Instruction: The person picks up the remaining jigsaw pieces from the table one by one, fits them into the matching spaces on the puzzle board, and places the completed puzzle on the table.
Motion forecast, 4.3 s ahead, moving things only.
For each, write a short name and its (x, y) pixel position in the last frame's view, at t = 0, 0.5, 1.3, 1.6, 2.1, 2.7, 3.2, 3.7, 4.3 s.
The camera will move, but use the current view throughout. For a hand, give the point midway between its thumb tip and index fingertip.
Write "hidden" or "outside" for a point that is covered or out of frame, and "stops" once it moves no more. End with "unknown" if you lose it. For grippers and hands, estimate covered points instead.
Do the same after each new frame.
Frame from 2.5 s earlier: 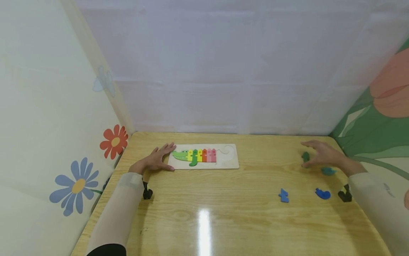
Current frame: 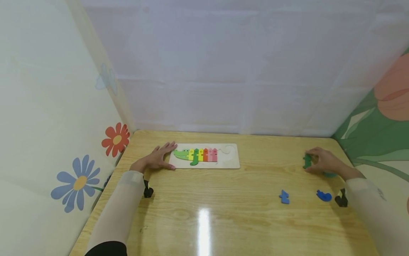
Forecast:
dark green jigsaw piece: (307, 161) (307, 161) (304, 158) (301, 157) (295, 155) (289, 154) (284, 152) (277, 151) (268, 151)
right hand: (298, 162) (298, 161) (295, 158) (293, 157) (287, 155) (281, 154) (274, 152) (267, 151) (259, 150)

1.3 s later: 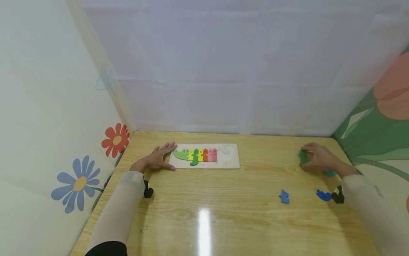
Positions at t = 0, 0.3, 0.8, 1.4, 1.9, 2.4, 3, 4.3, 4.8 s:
dark green jigsaw piece: (304, 158) (301, 156) (295, 154) (289, 153) (283, 152) (276, 151) (268, 150) (251, 151) (244, 152)
right hand: (295, 158) (292, 157) (287, 155) (280, 153) (274, 152) (267, 151) (259, 150) (243, 151) (235, 152)

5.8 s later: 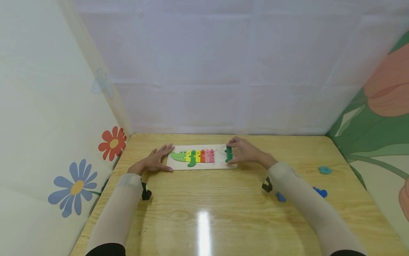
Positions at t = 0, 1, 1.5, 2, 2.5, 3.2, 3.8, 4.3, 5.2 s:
dark green jigsaw piece: (229, 154) (220, 156) stops
right hand: (220, 155) (212, 157) (210, 158) stops

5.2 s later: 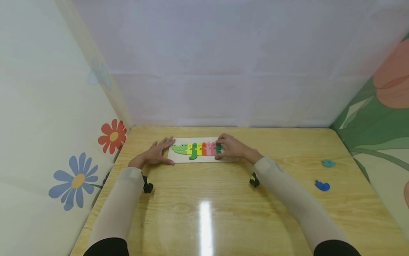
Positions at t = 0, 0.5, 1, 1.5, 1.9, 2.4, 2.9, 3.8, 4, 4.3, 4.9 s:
right hand: (208, 150) (212, 149) (217, 148) (222, 149) (226, 151) (233, 153) (240, 157) (254, 166) (257, 168) (262, 172) (268, 180)

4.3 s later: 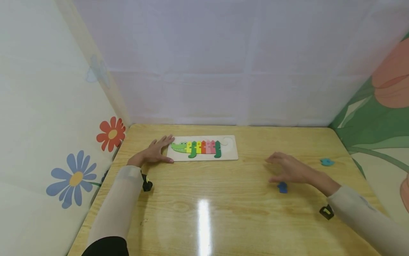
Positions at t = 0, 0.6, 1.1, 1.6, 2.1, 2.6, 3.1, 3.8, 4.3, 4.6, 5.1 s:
light blue jigsaw piece: (282, 188) (282, 188) (282, 188) (282, 188) (283, 187) (282, 186) (280, 184) (275, 177) (271, 171) (269, 169) (265, 165)
right hand: (261, 171) (267, 179) (272, 186) (273, 188) (273, 188) (272, 187) (271, 185) (266, 178) (262, 172) (260, 171) (256, 166)

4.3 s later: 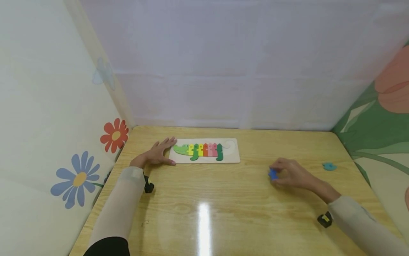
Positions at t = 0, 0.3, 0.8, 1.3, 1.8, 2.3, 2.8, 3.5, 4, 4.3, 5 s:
light blue jigsaw piece: (273, 174) (271, 172) (266, 168) (261, 164) (255, 162) (249, 160) (243, 156) (237, 153) (233, 151) (232, 150) (228, 149)
right hand: (264, 176) (262, 174) (258, 169) (253, 165) (247, 163) (240, 160) (234, 156) (229, 154) (225, 152) (223, 151) (219, 150)

